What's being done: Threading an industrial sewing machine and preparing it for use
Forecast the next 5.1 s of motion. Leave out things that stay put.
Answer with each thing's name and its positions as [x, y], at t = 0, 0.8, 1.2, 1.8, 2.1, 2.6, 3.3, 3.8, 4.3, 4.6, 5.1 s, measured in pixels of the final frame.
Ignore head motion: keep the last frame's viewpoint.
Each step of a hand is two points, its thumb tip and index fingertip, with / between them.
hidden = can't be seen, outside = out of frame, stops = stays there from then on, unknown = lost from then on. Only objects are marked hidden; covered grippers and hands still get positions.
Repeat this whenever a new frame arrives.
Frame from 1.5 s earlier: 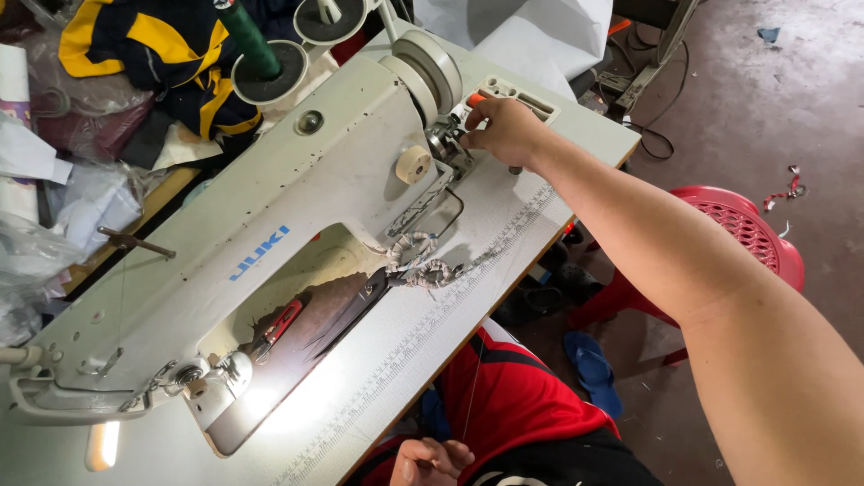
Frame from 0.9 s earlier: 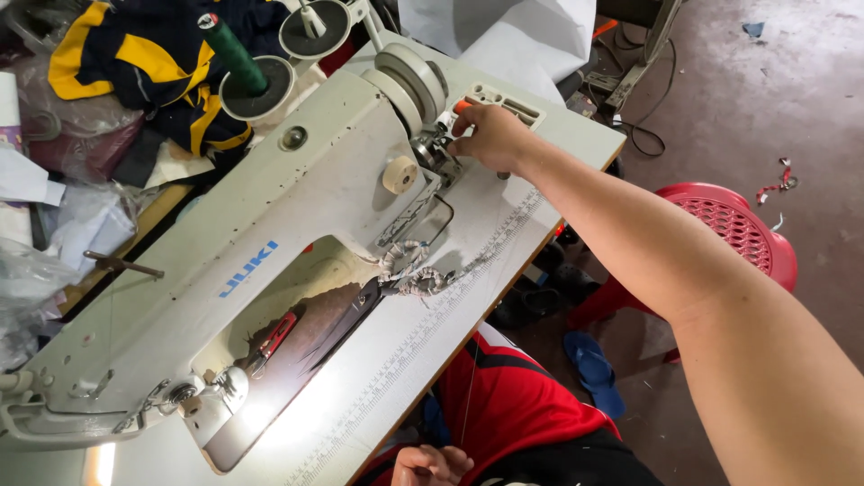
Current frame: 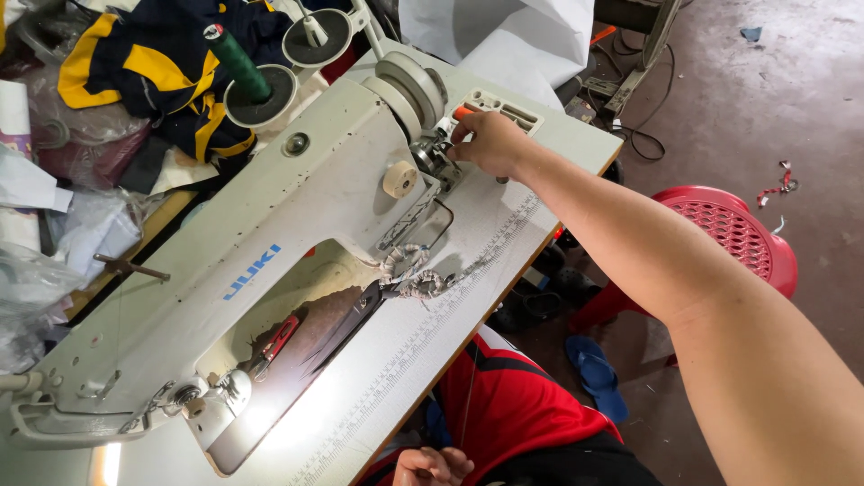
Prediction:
thin sewing thread: [470, 397] [462, 392] [445, 398] [438, 400] hidden hidden hidden hidden hidden hidden hidden
left hand: [404, 471]/[429, 461] [397, 475]/[420, 459] [372, 462]/[404, 468] [366, 461]/[399, 467] [336, 483]/[359, 475] [231, 485]/[235, 474] [259, 469]/[257, 459] [260, 470]/[256, 465] [259, 468]/[260, 454] [261, 467]/[262, 455] [302, 473]/[301, 464]
right hand: [449, 152]/[452, 150] [450, 153]/[453, 150] [448, 153]/[455, 145] [446, 152]/[452, 142] [444, 151]/[450, 143] [442, 154]/[452, 143] [468, 118]/[457, 124] [443, 154]/[454, 143] [431, 162]/[442, 152] stops

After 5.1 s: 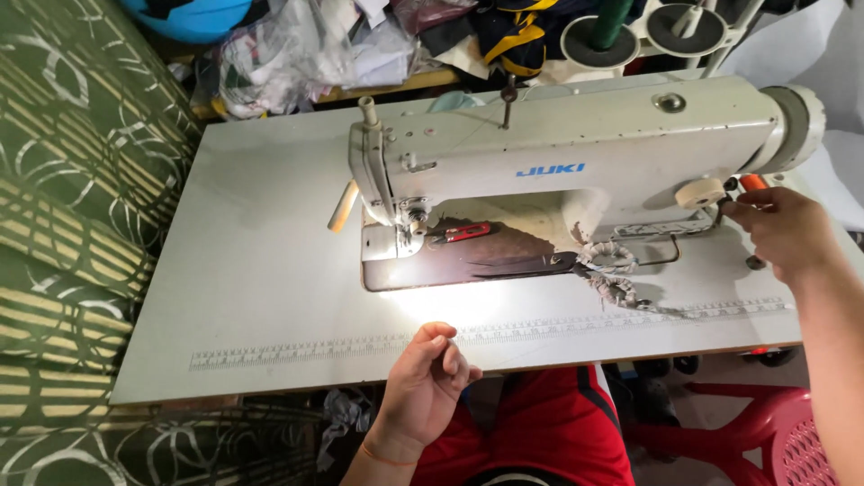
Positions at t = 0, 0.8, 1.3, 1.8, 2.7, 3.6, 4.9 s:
thin sewing thread: hidden hidden hidden hidden [783, 216] [779, 300] hidden
left hand: [441, 339]/[450, 333] [421, 355]/[433, 346] [418, 397]/[424, 378] [367, 190]/[355, 159] [276, 218]/[270, 207] [522, 11]/[510, 27] outside
right hand: [725, 200]/[736, 203] [727, 200]/[742, 197] [733, 204]/[745, 202] [749, 204]/[762, 231] [757, 238]/[756, 238] [739, 247]/[747, 242] [727, 247]/[739, 244]

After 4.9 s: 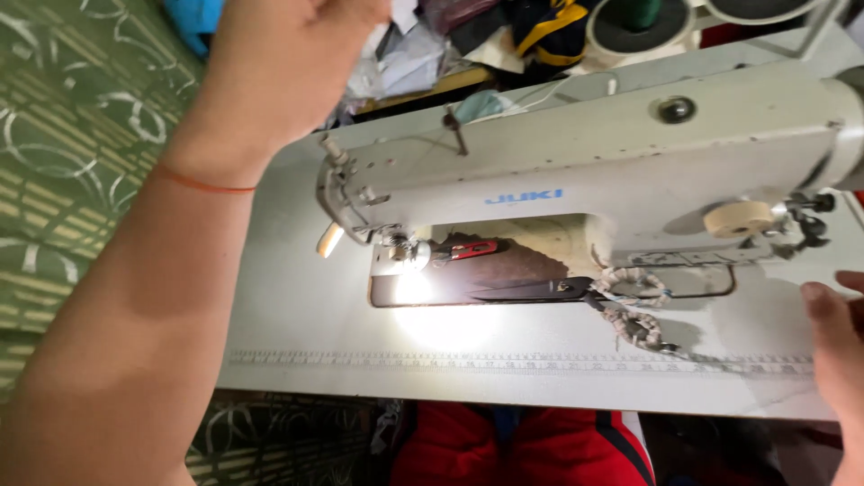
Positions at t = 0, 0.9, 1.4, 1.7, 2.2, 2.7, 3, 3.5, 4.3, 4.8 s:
thin sewing thread: hidden hidden [850, 272] [860, 263] [852, 307] outside [813, 225] [811, 233] stops
left hand: outside/[348, 20] [340, 237]/[336, 244] [364, 306]/[353, 302] [378, 328]/[370, 324] [738, 369]/[781, 364] [801, 369]/[800, 372] [810, 390]/[804, 391] [799, 428]/[773, 428] [797, 447]/[772, 444] [797, 444]/[776, 444]

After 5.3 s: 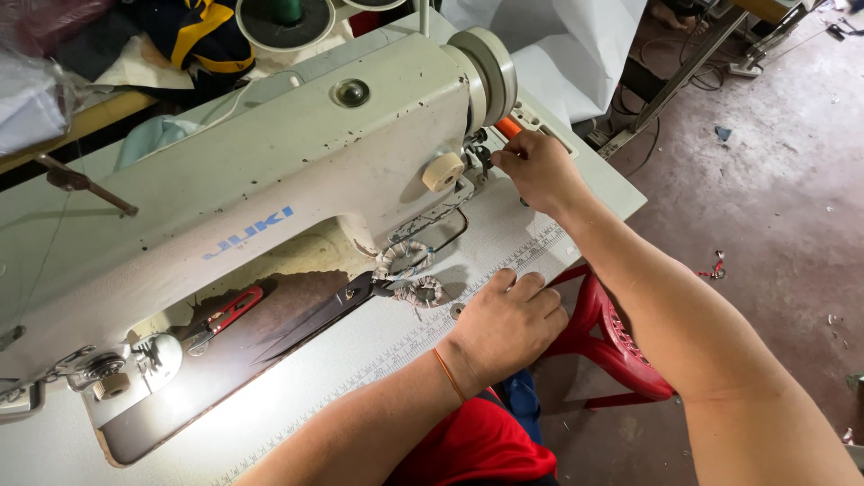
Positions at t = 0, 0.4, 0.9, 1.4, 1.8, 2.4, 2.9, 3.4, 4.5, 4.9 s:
thin sewing thread: [490, 159] [490, 159] [491, 159] [492, 159] [491, 160] [495, 163] [489, 135] hidden hidden hidden
left hand: [555, 312]/[545, 318] [555, 310]/[544, 319] [553, 309]/[544, 316] [555, 310]/[546, 318] [555, 312]/[546, 321] [555, 312]/[546, 320] [552, 312]/[546, 318] [552, 311]/[544, 319] [556, 293]/[571, 286] [542, 278]/[548, 274]
right hand: [494, 159]/[501, 162] [497, 157]/[503, 160] [498, 158]/[503, 161] [499, 160]/[503, 161] [499, 161]/[503, 162] [503, 165]/[507, 168] [498, 131]/[490, 133] [482, 135]/[477, 147] [522, 131]/[523, 137] [509, 159]/[496, 136]

